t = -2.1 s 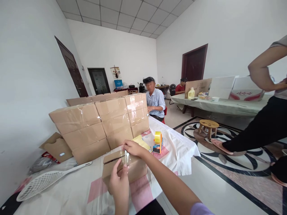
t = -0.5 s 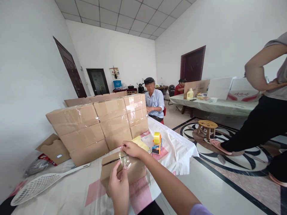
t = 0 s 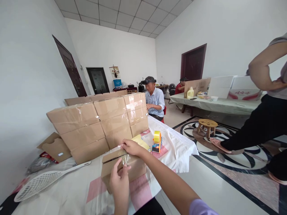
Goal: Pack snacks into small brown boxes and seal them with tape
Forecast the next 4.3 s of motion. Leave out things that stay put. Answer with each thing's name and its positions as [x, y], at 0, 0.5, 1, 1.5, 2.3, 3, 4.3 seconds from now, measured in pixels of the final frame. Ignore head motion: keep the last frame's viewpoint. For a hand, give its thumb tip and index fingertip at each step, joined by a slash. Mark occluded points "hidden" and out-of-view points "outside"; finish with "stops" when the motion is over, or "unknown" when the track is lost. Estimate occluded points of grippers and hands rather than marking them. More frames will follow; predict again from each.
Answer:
left hand: [126, 163]/[121, 159] [125, 164]/[121, 158] [123, 163]/[117, 159] [122, 162]/[117, 159] [122, 163]/[121, 161] [125, 167]/[124, 163] [124, 170]/[123, 163]
right hand: [123, 145]/[122, 147] [122, 145]/[122, 146] [122, 146]/[122, 147] [123, 145]/[122, 147] [124, 146]/[123, 145] [124, 147]/[123, 146] [126, 172]/[123, 156]

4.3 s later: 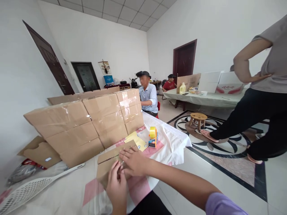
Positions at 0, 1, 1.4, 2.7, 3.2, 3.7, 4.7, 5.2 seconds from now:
small brown cardboard box: [118, 162] [163, 151] [168, 128] [148, 116] stops
small brown cardboard box: [40, 153] [40, 153] [40, 153] hidden hidden outside [100, 170] [99, 170]
strip of clear tape: [122, 161] [163, 141] [169, 122] hidden hidden hidden hidden hidden
left hand: [122, 169]/[120, 163] [104, 182]/[104, 177] [109, 179]/[109, 174] unknown
right hand: [123, 171]/[119, 156] [173, 162]/[178, 144] [167, 136]/[182, 128] [158, 131]/[157, 132] [158, 131]/[157, 132] [161, 127]/[161, 123] [113, 178]/[113, 171] unknown

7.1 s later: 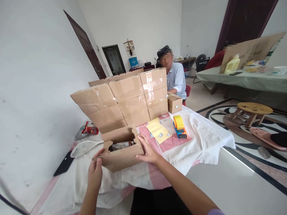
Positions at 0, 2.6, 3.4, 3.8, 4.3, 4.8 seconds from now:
orange and blue tape dispenser with yellow roll: [180, 127] [178, 129] [177, 130] [165, 133] [163, 131] [171, 128]
right hand: [136, 159]/[137, 137] [177, 124]/[176, 124] [176, 122]/[176, 123] [171, 122]/[166, 124] [167, 123]/[168, 132] [176, 122]/[172, 129]

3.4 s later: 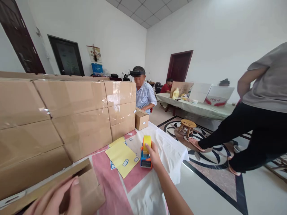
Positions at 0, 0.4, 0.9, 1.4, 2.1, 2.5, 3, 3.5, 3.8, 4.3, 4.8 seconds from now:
orange and blue tape dispenser with yellow roll: [146, 152] [133, 159] [129, 155] [137, 150] [139, 151] [138, 151] [135, 152] [133, 153] [132, 155] [133, 157] [131, 158]
right hand: [145, 142]/[144, 143] [141, 144]/[135, 146] [137, 147]/[137, 158] [146, 143]/[142, 152] [148, 141]/[145, 152] [146, 142]/[146, 153] [143, 143]/[142, 154] [141, 143]/[139, 154] [139, 143]/[139, 154] [140, 143]/[138, 153] [140, 144]/[138, 151]

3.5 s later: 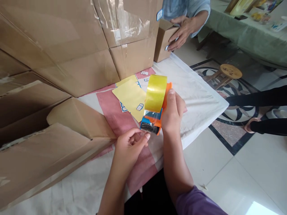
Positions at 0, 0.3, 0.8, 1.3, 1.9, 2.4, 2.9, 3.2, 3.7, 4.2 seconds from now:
orange and blue tape dispenser with yellow roll: [155, 105] [153, 106] [154, 110] [152, 110] [151, 110] [150, 112] [149, 111] [148, 113] [149, 112] [153, 109]
left hand: [150, 134]/[146, 137] [150, 133]/[144, 134] [148, 135]/[139, 143] [150, 138]/[143, 126] [151, 138]/[141, 132] [149, 140]/[140, 131] [146, 139]/[140, 135] [146, 141]/[137, 139] [147, 141]/[138, 138] [146, 139]/[143, 132]
right hand: [173, 87]/[166, 106] [171, 88]/[166, 107] [170, 87]/[162, 104] [169, 90]/[161, 100] [165, 88]/[160, 104] [162, 88]/[157, 103] [162, 88]/[157, 105] [159, 89]/[156, 106] [158, 88]/[155, 104] [168, 83]/[158, 101]

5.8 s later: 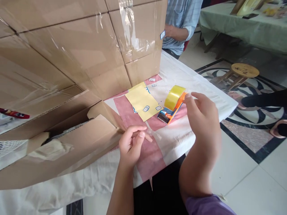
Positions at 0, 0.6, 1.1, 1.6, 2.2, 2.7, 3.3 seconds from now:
small brown cardboard box: [65, 140] [65, 140] [84, 141] [84, 146] [95, 135] stops
strip of clear tape: [148, 133] [133, 140] [143, 188] hidden [61, 134] [70, 135] [68, 136]
left hand: [143, 131]/[145, 130] [125, 137]/[124, 127] [21, 152]/outside [53, 149]/[68, 133] [51, 152]/[42, 129] [58, 153]/[74, 136] [58, 155]/[74, 138]
right hand: [186, 93]/[186, 95] [136, 142]/[140, 151] [160, 187]/[157, 198] unknown

